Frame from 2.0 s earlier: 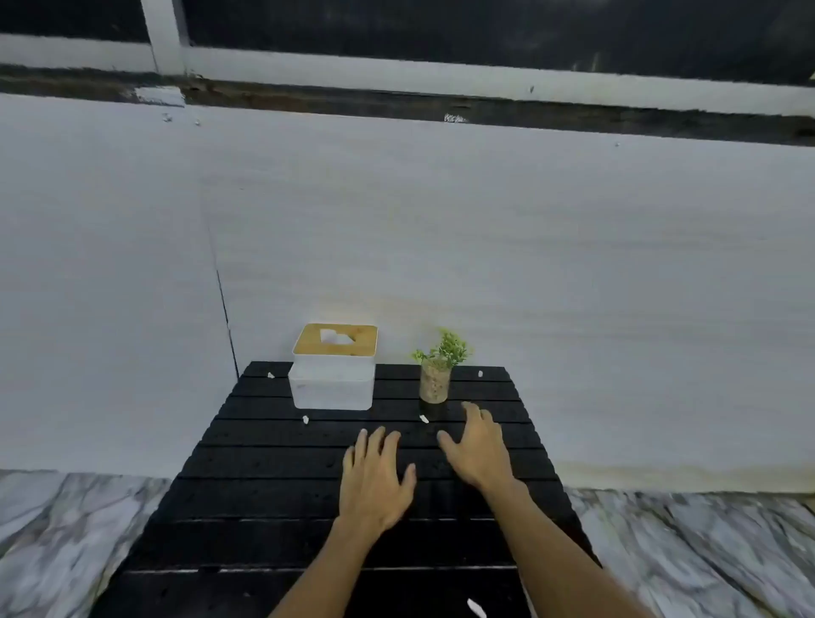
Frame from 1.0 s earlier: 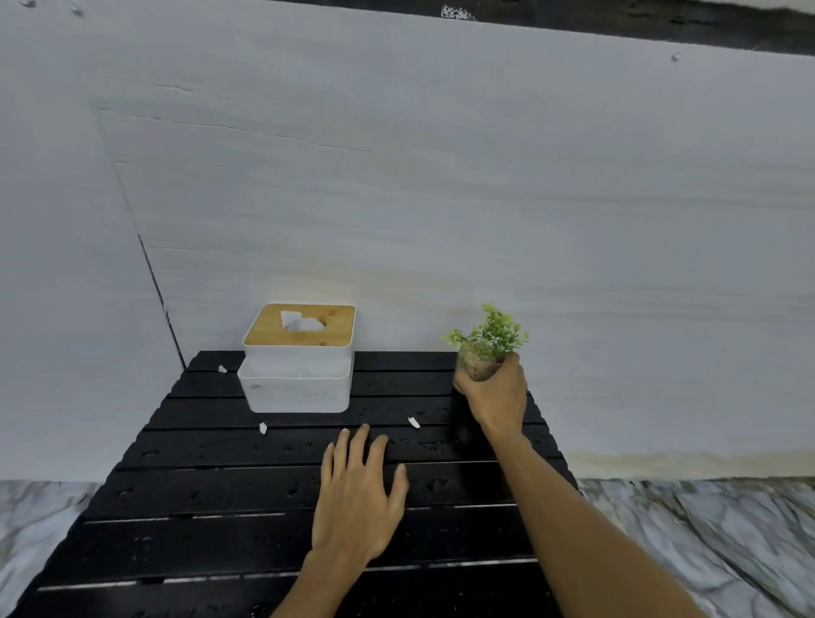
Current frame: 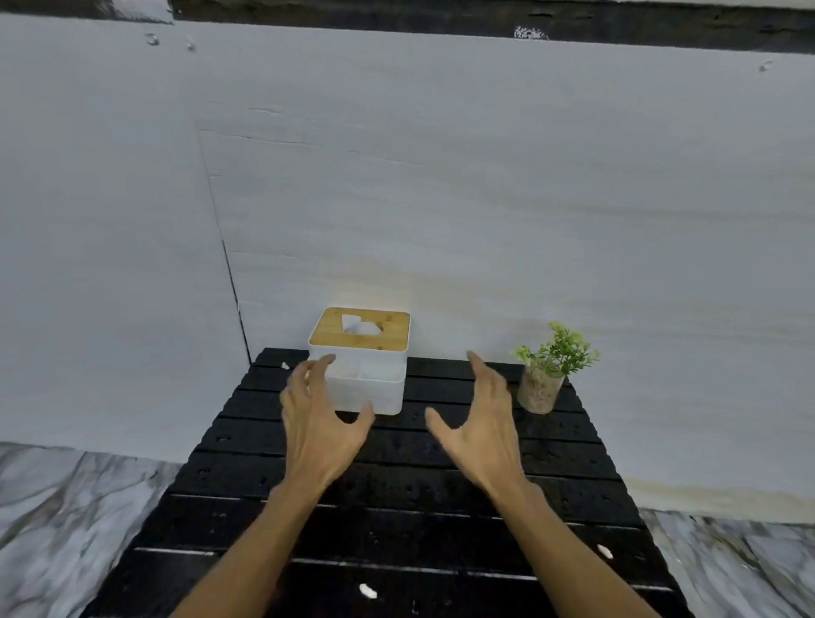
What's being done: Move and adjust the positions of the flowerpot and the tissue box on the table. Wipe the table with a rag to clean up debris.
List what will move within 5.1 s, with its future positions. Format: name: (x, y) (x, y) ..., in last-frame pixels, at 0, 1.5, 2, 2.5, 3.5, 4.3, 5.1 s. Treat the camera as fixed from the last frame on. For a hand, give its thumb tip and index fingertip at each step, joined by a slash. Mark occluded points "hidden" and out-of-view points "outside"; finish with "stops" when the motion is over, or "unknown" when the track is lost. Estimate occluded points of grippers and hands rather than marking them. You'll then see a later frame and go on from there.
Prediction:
white tissue box with wooden lid: (360, 361) (443, 342) (443, 362) stops
left hand: (372, 408)/(332, 360) (435, 397)/(407, 331) (436, 406)/(409, 345) (435, 402)/(408, 342) outside/(448, 579) outside/(426, 616) (437, 604)/(426, 557)
right hand: (429, 413)/(473, 356) (451, 400)/(479, 336) (452, 412)/(474, 350) (454, 409)/(474, 349) outside/(570, 585) outside/(571, 614) outside

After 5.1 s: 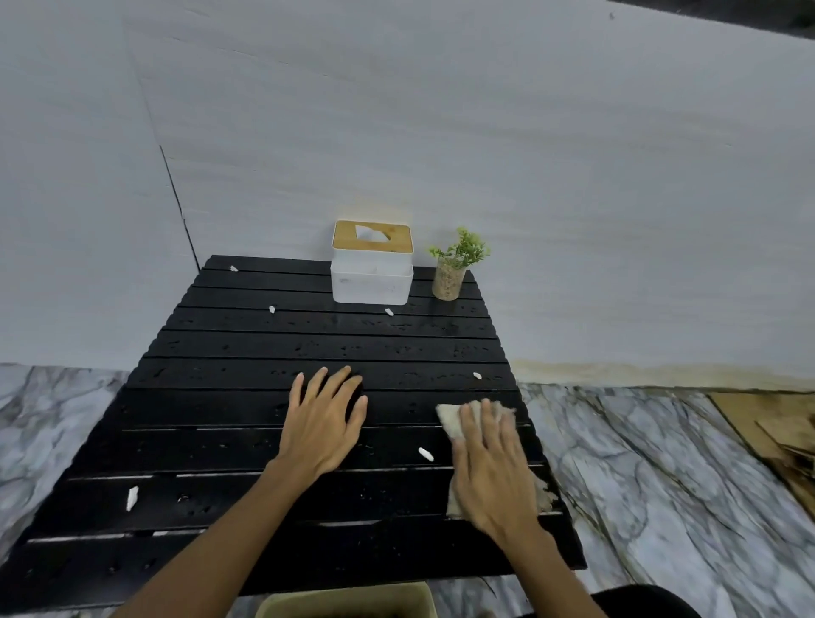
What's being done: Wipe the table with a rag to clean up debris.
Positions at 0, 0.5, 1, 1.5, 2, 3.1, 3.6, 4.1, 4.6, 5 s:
grayish beige rag: (490, 459) (457, 390) (481, 378) (465, 386) (424, 348) (442, 342) (392, 360) (375, 340) (366, 357) (330, 336)
white paper scrap: (388, 311) (388, 311) (388, 311) (388, 311) (388, 311) (388, 311) (338, 336) (299, 324) stops
white paper scrap: (478, 375) (414, 368) (402, 393) stops
left hand: (362, 402)/(356, 385) (362, 394)/(355, 376) (353, 375)/(351, 355) (338, 349)/(344, 339) (331, 342)/(336, 332) (335, 341)/(337, 331) (320, 346)/(323, 328) (302, 347)/(303, 326) (278, 352)/(283, 327) (264, 350)/(269, 327)
right hand: (462, 442)/(472, 406) (430, 375)/(440, 351) (457, 361)/(473, 343) (444, 370)/(451, 347) (399, 332)/(406, 314) (423, 328)/(431, 312) (368, 346)/(362, 327) (351, 322)/(365, 307) (343, 341)/(342, 320) (304, 320)/(311, 304)

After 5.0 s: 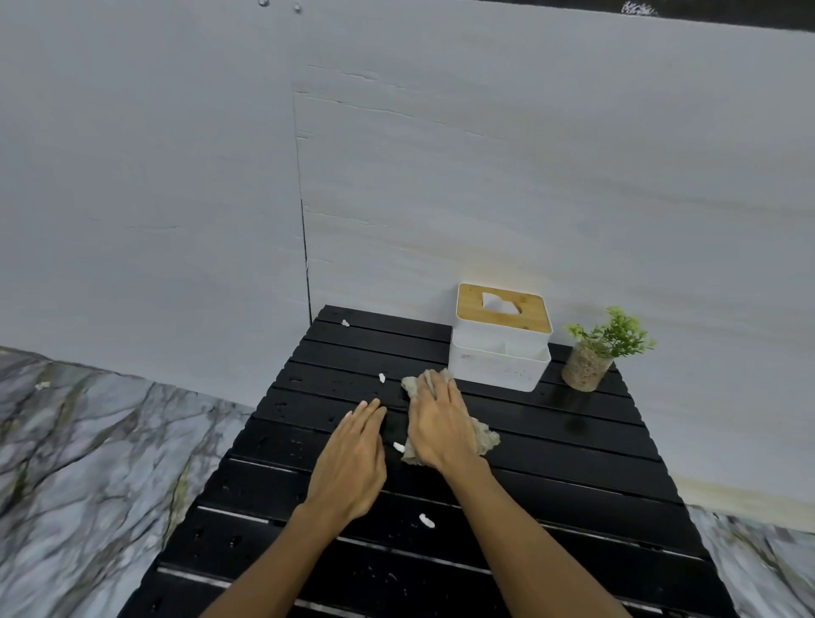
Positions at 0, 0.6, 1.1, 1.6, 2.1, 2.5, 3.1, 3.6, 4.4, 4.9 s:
small potted green plant: (591, 358) (591, 358) (591, 358) (591, 358) (591, 358) (591, 358) (590, 356) (593, 360) (602, 336) (583, 327)
grayish beige rag: (442, 420) (511, 468) (440, 492) (544, 467) (591, 466) (633, 483) (635, 480) (638, 479) (598, 424) (603, 400)
white paper scrap: (399, 447) (399, 447) (397, 487) (422, 504) stops
white paper scrap: (427, 520) (427, 520) (422, 540) (432, 556) (432, 556) hidden hidden hidden hidden hidden
left hand: (375, 436)/(380, 405) (374, 439)/(389, 410) (360, 452)/(378, 406) (417, 448)/(416, 418) (479, 440)/(476, 412) (571, 429)/(570, 395) (612, 393)/(589, 375) (609, 388)/(587, 373) (622, 372)/(586, 327) (597, 364)/(562, 321)
right hand: (417, 399)/(423, 377) (488, 446)/(474, 422) (407, 483)/(390, 453) (526, 442)/(528, 427) (578, 446)/(583, 418) (625, 466)/(620, 432) (611, 459)/(621, 427) (617, 458)/(622, 425) (589, 411)/(588, 395) (595, 395)/(620, 377)

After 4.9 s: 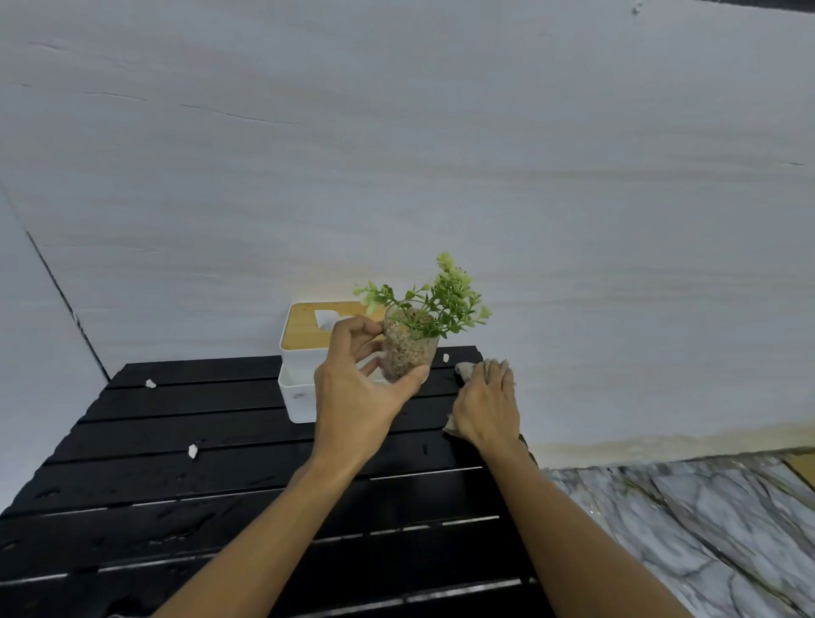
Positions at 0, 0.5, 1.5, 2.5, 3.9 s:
small potted green plant: (414, 331) (378, 327) (374, 320) (385, 323) (457, 353)
grayish beige rag: (475, 398) (440, 385) (436, 417) (466, 417) (492, 469)
left hand: (430, 375)/(381, 332) (393, 371)/(346, 330) (393, 364)/(341, 321) (404, 371)/(349, 324) (474, 384)/(438, 355)
right hand: (465, 395)/(488, 368) (432, 381)/(421, 360) (431, 410)/(408, 395) (456, 400)/(432, 388) (470, 473)/(469, 426)

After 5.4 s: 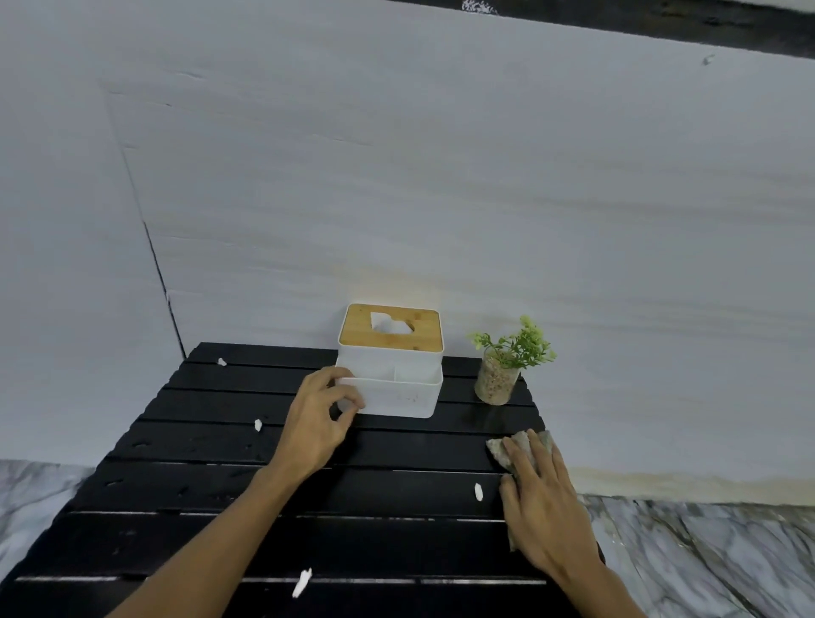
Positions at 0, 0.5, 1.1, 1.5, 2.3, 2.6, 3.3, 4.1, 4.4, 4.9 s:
white tissue box with wooden lid: (390, 359) (392, 361) (360, 313) (345, 297) (351, 289) (353, 291) (340, 290) (316, 264) (335, 271) (384, 306)
grayish beige rag: (525, 478) (522, 477) (469, 451) (413, 418) (398, 389) (391, 393) (390, 383) (322, 400) (325, 447) (412, 423)
white paper scrap: (479, 492) (479, 492) (433, 479) (409, 473) (399, 496) stops
left hand: (353, 414)/(360, 413) (358, 407)/(367, 396) (321, 366)/(326, 349) (306, 349)/(309, 333) (314, 336)/(315, 321) (316, 338)/(317, 321) (302, 336)/(299, 319) (271, 318)/(269, 304) (290, 328)/(293, 322) (341, 358)/(349, 358)
right hand: (511, 478)/(508, 447) (513, 469)/(507, 435) (466, 431)/(454, 411) (405, 415)/(400, 384) (385, 380)/(396, 370) (388, 382)/(376, 361) (371, 373)/(395, 366) (312, 400)/(312, 374) (322, 441)/(294, 423) (405, 425)/(388, 397)

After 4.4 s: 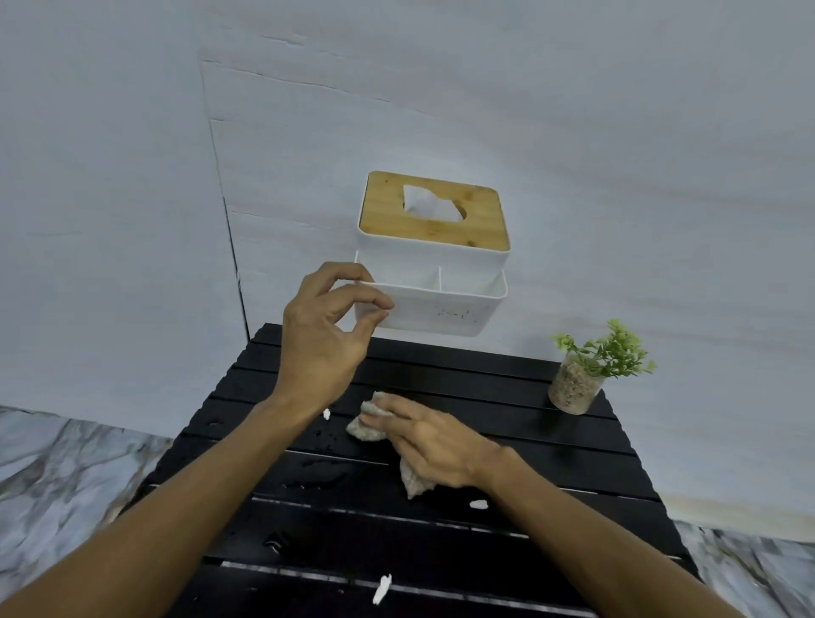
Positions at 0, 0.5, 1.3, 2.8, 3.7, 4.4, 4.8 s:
white tissue box with wooden lid: (432, 255) (471, 297) (484, 358) (493, 356) stops
grayish beige rag: (397, 441) (485, 424) (529, 511) (390, 460) (338, 441) (360, 373) (334, 379)
white paper scrap: (326, 413) (326, 413) (326, 413) (326, 413) (319, 440) (322, 448) (322, 448)
left hand: (383, 314)/(388, 308) (428, 349)/(439, 351) (444, 403)/(458, 410) (211, 509)/(223, 467) (212, 509)/(223, 468) (231, 470)/(232, 428) (230, 467)/(231, 422)
right hand: (395, 435)/(366, 412) (479, 425)/(460, 394) (529, 506)/(490, 471) (385, 452)/(372, 417) (332, 431)/(295, 407) (361, 373)/(373, 350) (341, 375)/(321, 358)

